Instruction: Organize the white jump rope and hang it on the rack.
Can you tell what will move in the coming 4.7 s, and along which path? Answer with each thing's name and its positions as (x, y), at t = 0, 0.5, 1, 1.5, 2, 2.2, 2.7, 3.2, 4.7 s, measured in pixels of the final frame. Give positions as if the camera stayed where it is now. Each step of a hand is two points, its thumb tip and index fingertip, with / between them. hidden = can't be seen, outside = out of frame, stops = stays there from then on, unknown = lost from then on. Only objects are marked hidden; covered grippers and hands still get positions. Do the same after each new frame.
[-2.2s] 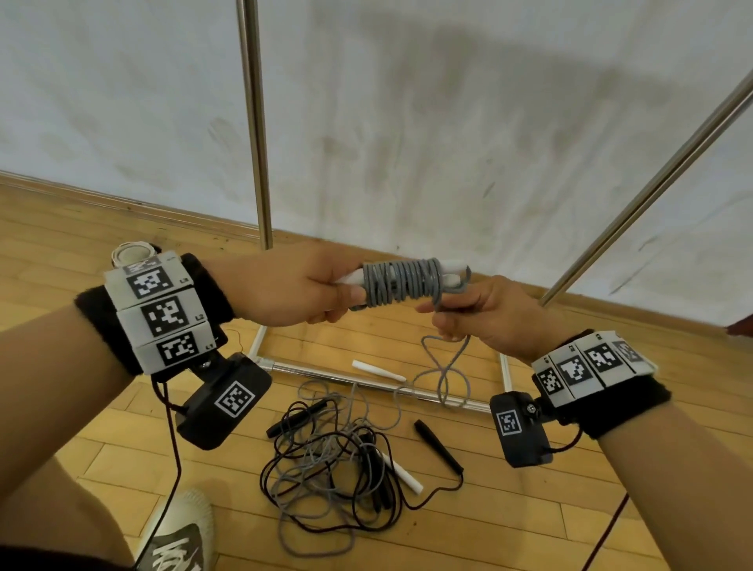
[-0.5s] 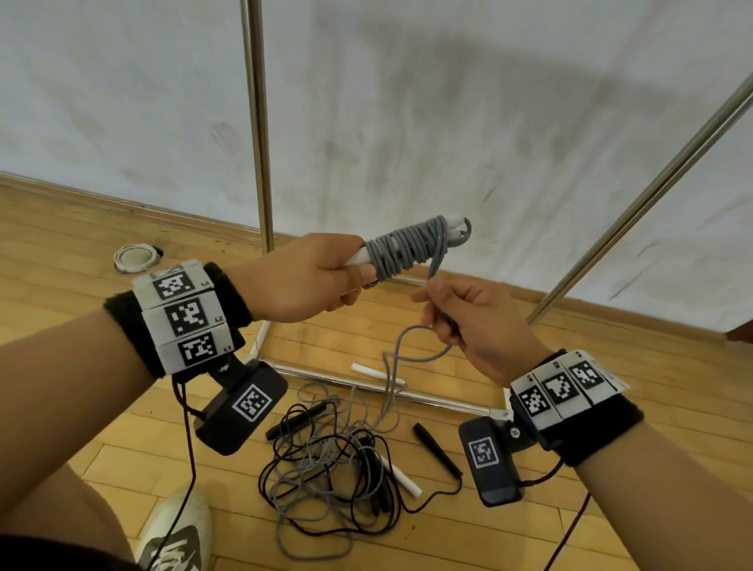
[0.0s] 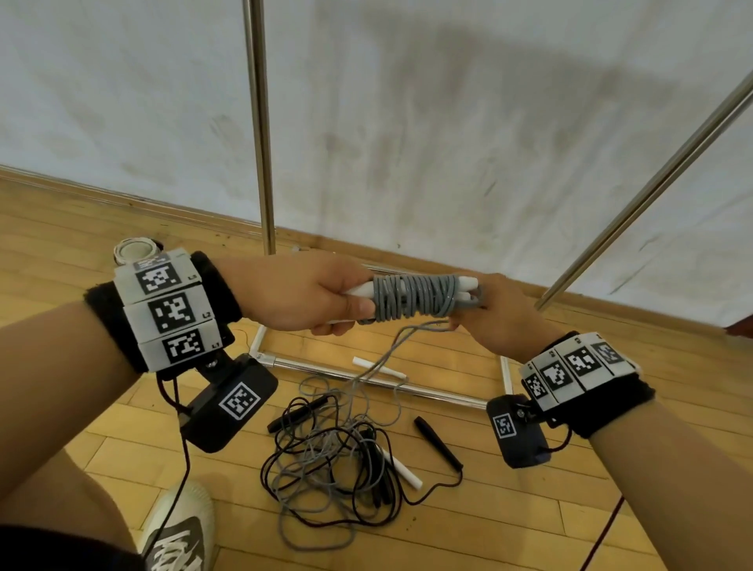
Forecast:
white-handled jump rope with grey cord: (413, 297) (402, 321) (397, 240) (419, 280) (420, 350) (409, 337) (409, 242) (421, 260) (376, 263)
left hand: (375, 301)/(362, 315) (369, 326)/(351, 332) (367, 256)/(353, 273) (383, 292)/(381, 307) (383, 351)/(362, 359) (375, 342)/(356, 349) (381, 261)/(373, 279) (412, 253)/(387, 298) (397, 267)/(380, 269)
right hand: (438, 303)/(441, 313) (428, 279)/(441, 296) (431, 266)/(406, 288) (426, 308)/(417, 327) (430, 322)/(451, 322) (429, 297)/(437, 307) (425, 262)/(418, 274) (427, 282)/(430, 229) (444, 274)/(443, 269)

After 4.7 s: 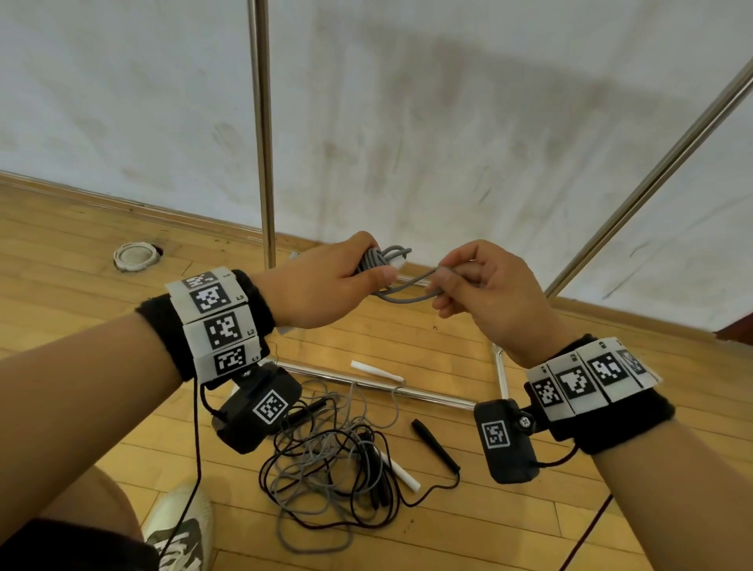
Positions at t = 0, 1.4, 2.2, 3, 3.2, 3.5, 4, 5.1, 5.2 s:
white-handled jump rope with grey cord: (375, 264) (384, 283) (378, 289) (355, 269) (351, 280) (352, 289) (407, 265) (415, 48) (416, 47)
left hand: (396, 267)/(379, 270) (409, 287)/(388, 287) (412, 310)/(384, 303) (378, 230)/(372, 250) (371, 239)/(375, 252) (367, 240)/(378, 245) (472, 94)/(471, 97) outside outside
right hand: (440, 275)/(439, 270) (409, 293)/(406, 271) (417, 270)/(414, 279) (440, 197)/(431, 193) (450, 186)/(443, 182) (447, 166)/(438, 161) (529, 55)/(521, 42) outside outside

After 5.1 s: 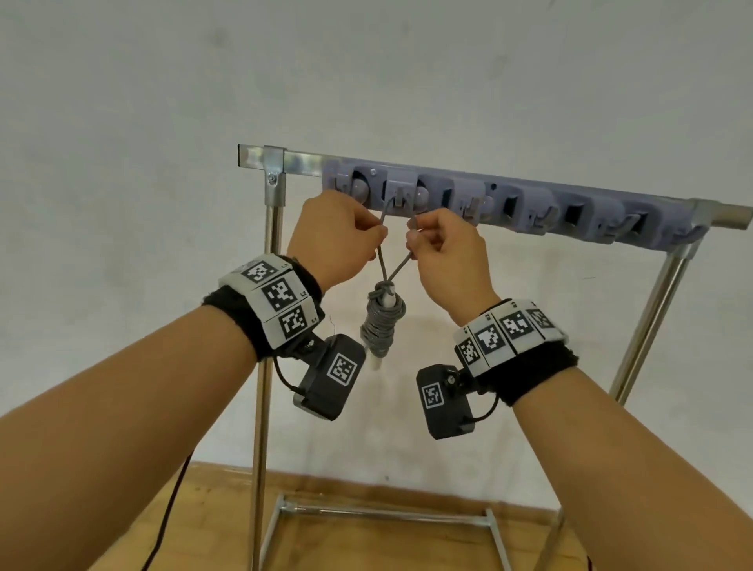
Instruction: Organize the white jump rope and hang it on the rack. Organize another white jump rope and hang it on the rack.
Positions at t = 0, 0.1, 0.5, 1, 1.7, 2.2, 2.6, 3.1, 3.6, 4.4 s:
white-handled jump rope with grey cord: (382, 320) (383, 320) (369, 297) stops
left hand: (382, 222)/(381, 240) (391, 230)/(383, 230) (404, 473)/(396, 466) outside outside outside outside (340, 570)/outside outside outside
right hand: (413, 233)/(410, 225) (410, 238)/(416, 221) (418, 443)/(422, 433) outside outside outside outside outside outside outside

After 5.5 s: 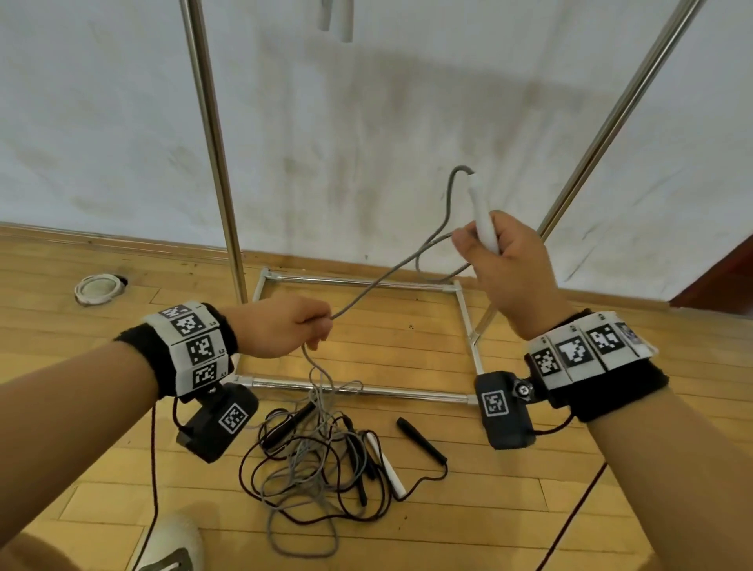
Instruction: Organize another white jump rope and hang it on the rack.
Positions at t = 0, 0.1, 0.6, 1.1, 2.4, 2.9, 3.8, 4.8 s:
white-handled jump rope with grey cord: (382, 306) (380, 304) (374, 328) (375, 303) (380, 319) (373, 329) (359, 339) (356, 345)
left hand: (332, 319)/(325, 339) (324, 311)/(320, 332) (380, 283)/(375, 303) (341, 303)/(339, 323) (348, 297)/(352, 317) (360, 302)/(366, 320) (364, 280)/(363, 303) (362, 275)/(356, 290)
right hand: (454, 228)/(465, 246) (459, 231)/(472, 251) (404, 287)/(401, 273) (424, 248)/(434, 268) (431, 271)/(425, 272) (397, 263)/(407, 283) (392, 263)/(400, 281) (381, 282)/(383, 292)

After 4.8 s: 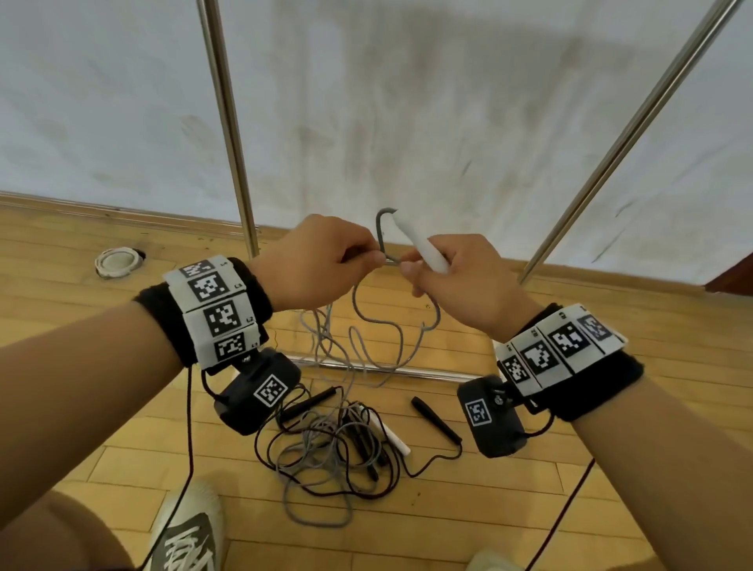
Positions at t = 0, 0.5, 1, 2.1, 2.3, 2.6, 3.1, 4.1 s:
white-handled jump rope with grey cord: (374, 324) (399, 288) (374, 326) (405, 314) (375, 325) (367, 316) (409, 302) (390, 305)
left hand: (382, 249)/(376, 265) (345, 301)/(343, 313) (390, 255)/(390, 273) (365, 277)/(360, 302) (393, 261)/(386, 284) (380, 269)/(366, 284) (335, 263)/(337, 280) (350, 258)/(351, 271)
right hand: (403, 257)/(405, 268) (489, 190)/(482, 206) (409, 261)/(414, 275) (471, 248)/(458, 217) (417, 263)/(411, 260) (405, 261)/(418, 275) (473, 235)/(467, 215) (466, 227)/(463, 223)

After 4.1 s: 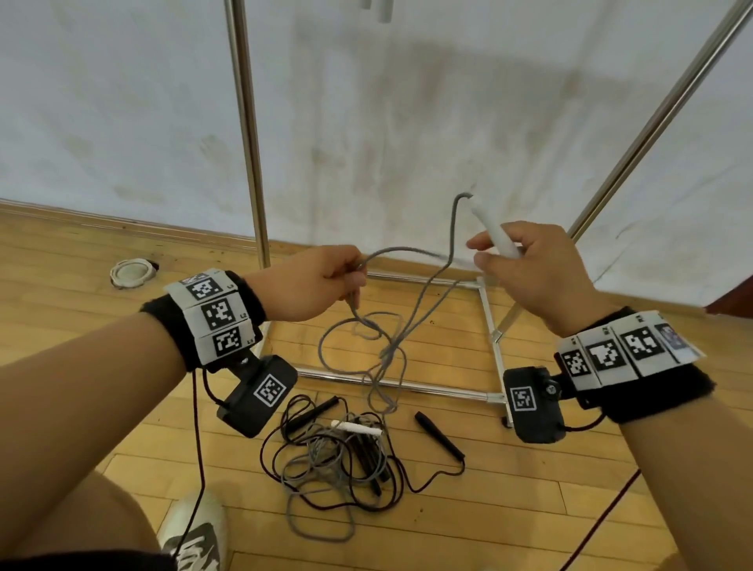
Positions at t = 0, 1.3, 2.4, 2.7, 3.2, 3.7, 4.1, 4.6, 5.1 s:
white-handled jump rope with grey cord: (400, 320) (388, 332) (388, 330) (412, 303) (408, 324) (408, 310) (423, 302) (391, 332) (420, 297)
left hand: (363, 275)/(364, 288) (403, 270)/(398, 296) (399, 278)/(387, 290) (363, 315)/(359, 327) (386, 308)/(383, 313) (355, 307)/(361, 290) (351, 302)/(349, 314) (392, 265)/(390, 283) (342, 317)/(340, 334)
right hand: (472, 249)/(469, 246) (407, 281)/(407, 283) (411, 273)/(412, 285) (452, 219)/(452, 235) (431, 274)/(426, 254) (438, 247)/(441, 263) (479, 228)/(478, 235) (411, 284)/(410, 295) (468, 214)/(465, 229)

